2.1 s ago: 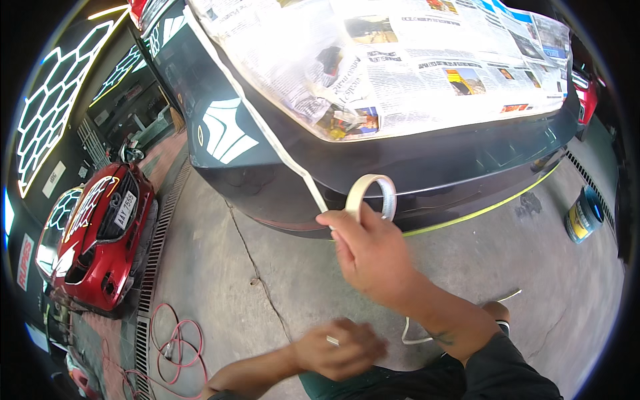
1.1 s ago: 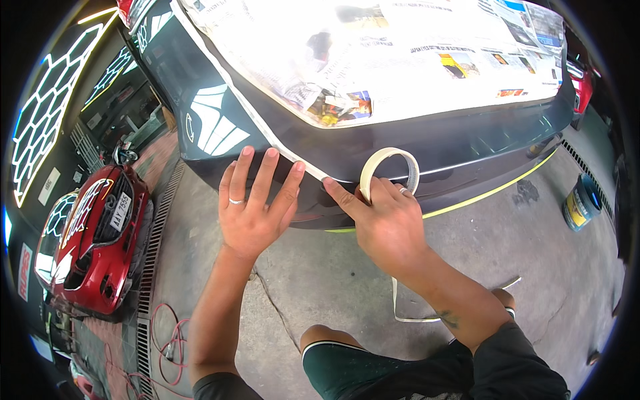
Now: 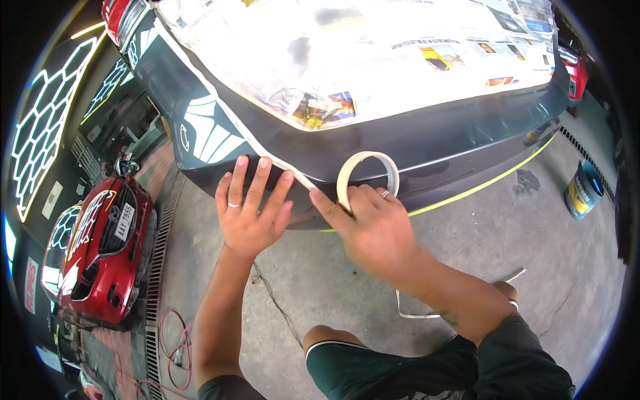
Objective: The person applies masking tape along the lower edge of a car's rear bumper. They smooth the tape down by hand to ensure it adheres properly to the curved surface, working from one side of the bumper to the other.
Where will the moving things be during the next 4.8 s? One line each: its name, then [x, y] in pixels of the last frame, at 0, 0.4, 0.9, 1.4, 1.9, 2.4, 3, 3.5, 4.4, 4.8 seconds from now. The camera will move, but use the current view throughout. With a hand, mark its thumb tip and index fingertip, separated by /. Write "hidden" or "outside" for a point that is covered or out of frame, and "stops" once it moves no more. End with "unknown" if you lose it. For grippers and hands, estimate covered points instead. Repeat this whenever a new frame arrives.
roll of masking tape: [368, 180] [370, 177] [370, 175] [391, 186] [399, 186] [392, 187] [392, 176] [391, 177] [388, 168] [385, 174]
long strip of masking tape: [306, 183] [306, 180] [312, 180] [325, 187] [330, 190] [325, 186] stops
left hand: [285, 199]/[287, 172] [283, 196]/[285, 169] [298, 197]/[302, 175] [305, 200]/[308, 178] [298, 181]/[302, 157] [304, 182]/[306, 178] [305, 181]/[311, 177] [307, 180]/[309, 180] [295, 180]/[302, 175] [295, 187]/[303, 183]
right hand: [340, 221]/[319, 193] [340, 215]/[322, 186] [340, 214]/[325, 186] [351, 213]/[345, 186] [360, 213]/[345, 195] [364, 218]/[337, 197] [362, 211]/[335, 192] [362, 211]/[335, 192] [366, 207]/[341, 192] [364, 213]/[345, 199]

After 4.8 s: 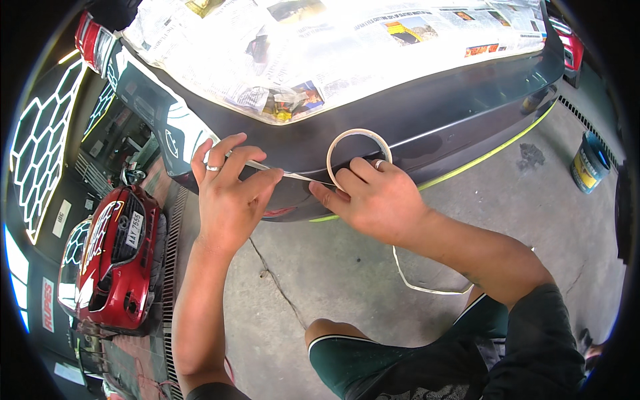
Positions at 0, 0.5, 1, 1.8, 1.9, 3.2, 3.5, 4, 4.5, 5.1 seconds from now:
roll of masking tape: [359, 158] [365, 151] [365, 138] [361, 137] [361, 137] [394, 136] [390, 130] [385, 124] stops
long strip of masking tape: [298, 177] [307, 175] [305, 172] [308, 173] [308, 172] [327, 171] stops
left hand: [270, 181]/[276, 176] [287, 176]/[287, 175] [284, 174]/[288, 172] [292, 174]/[293, 176] [293, 174]/[294, 176] [302, 175]/[302, 174] [301, 175]/[303, 178] [303, 178]/[305, 178] [307, 174]/[308, 179] [307, 175]/[308, 177]
right hand: [341, 200]/[320, 187] [341, 192]/[326, 182] [345, 183]/[325, 174] [344, 184]/[326, 175] [344, 184]/[326, 175] [379, 180]/[352, 175] [382, 176]/[353, 168] [382, 173]/[353, 165] [381, 175]/[353, 167] [383, 170]/[353, 163]

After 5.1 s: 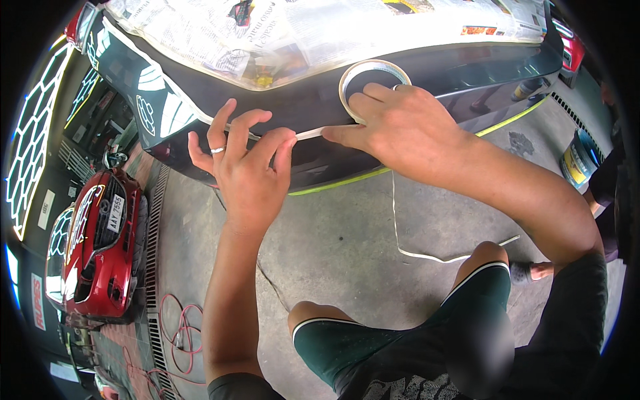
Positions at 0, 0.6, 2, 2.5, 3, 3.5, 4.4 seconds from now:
roll of masking tape: [375, 91] [385, 91] [457, 84] [452, 77] [465, 84] [453, 81] [453, 79]
long strip of masking tape: [309, 134] [305, 136] [380, 124] [378, 116] [383, 123] [384, 116] [393, 112]
left hand: [287, 142]/[288, 145] [276, 147]/[244, 106] [323, 136]/[321, 135] [324, 135]/[318, 131] [324, 140]/[320, 133] [337, 131]/[330, 127] [362, 125]/[359, 117]
right hand: [370, 138]/[337, 130] [376, 140]/[338, 130] [438, 114]/[442, 118] [431, 100]/[434, 103] [443, 116]/[446, 120] [428, 104]/[433, 106] [425, 105]/[430, 104]

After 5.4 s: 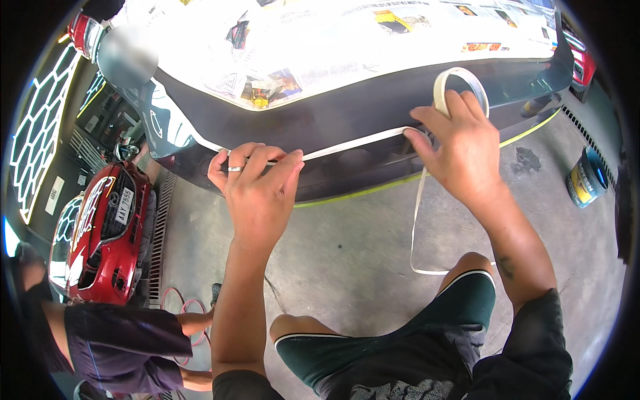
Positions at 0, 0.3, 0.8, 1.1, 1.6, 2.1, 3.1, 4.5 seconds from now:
roll of masking tape: [461, 96] [385, 106] [384, 110] [389, 116] [420, 106] [507, 102] [551, 132] [569, 96]
long strip of masking tape: [354, 143] [325, 151] [337, 147] [341, 149] [345, 145] [348, 141] [480, 133] [488, 112]
left hand: [298, 167]/[297, 157] [301, 173]/[299, 158] [326, 171]/[324, 148] [323, 172]/[322, 148] [302, 184]/[303, 155] [288, 185]/[279, 154] [383, 135]/[377, 125] [380, 138]/[374, 133]
right hand: [414, 137]/[414, 120] [373, 159]/[356, 143] [370, 158]/[345, 138] [371, 154]/[356, 138] [389, 147]/[378, 131] [426, 137]/[446, 94] [541, 149]/[542, 144] [559, 105]/[561, 110]

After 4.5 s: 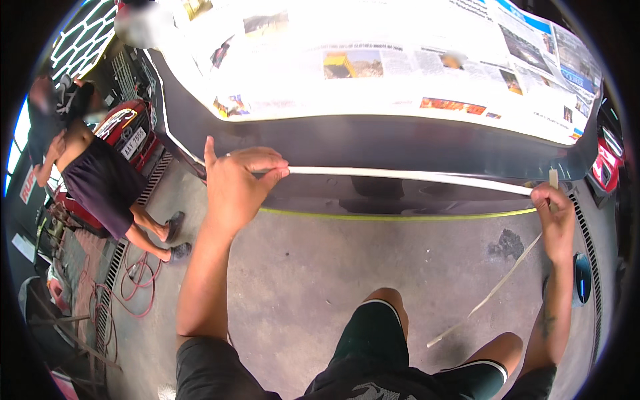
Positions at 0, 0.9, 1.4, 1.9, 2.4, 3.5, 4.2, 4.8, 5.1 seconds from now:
roll of masking tape: [554, 186] [541, 185] [550, 202] [541, 183] [541, 182] [538, 181] stops
long strip of masking tape: [410, 175] [410, 177] [419, 186] [417, 173] [429, 172] [434, 173] [432, 171] [424, 172] [453, 173]
left hand: [282, 171]/[279, 165] [290, 177]/[273, 172] [289, 177]/[284, 168] [296, 174]/[284, 166] [305, 175]/[304, 165] [298, 175]/[297, 166] [299, 175]/[299, 165] [364, 175]/[354, 167] [421, 176]/[416, 164]
right hand: [536, 193]/[537, 199] [518, 192]/[521, 196] [523, 207]/[525, 207] [512, 185]/[514, 186] [511, 183]/[514, 182] [506, 178]/[510, 182] stops

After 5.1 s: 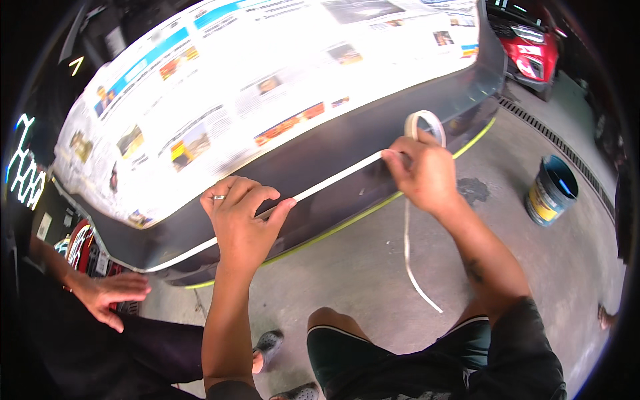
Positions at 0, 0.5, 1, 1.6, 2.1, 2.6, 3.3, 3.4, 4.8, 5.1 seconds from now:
roll of masking tape: [425, 132] [416, 131] [425, 127] [314, 160] [323, 176] [369, 162] [286, 206] [292, 206] [281, 201] [280, 201]
long strip of masking tape: [320, 186] [283, 205] [296, 199] [261, 213] [229, 230] [285, 194] [224, 238] [224, 237] [216, 241] [215, 242]
left hand: [291, 206]/[276, 201] [366, 161]/[355, 149] [255, 229]/[243, 218] [230, 236]/[228, 225] [295, 223]/[284, 197] [285, 237]/[279, 212] [215, 266]/[196, 246] [216, 267]/[196, 247] [152, 285]/[142, 261] [144, 285]/[132, 258]
right hand: [388, 154]/[396, 157] [383, 156]/[391, 157] [389, 154]/[403, 155] [302, 206]/[290, 188] [317, 214]/[300, 193] [342, 193]/[323, 169] [272, 242]/[244, 224] stops

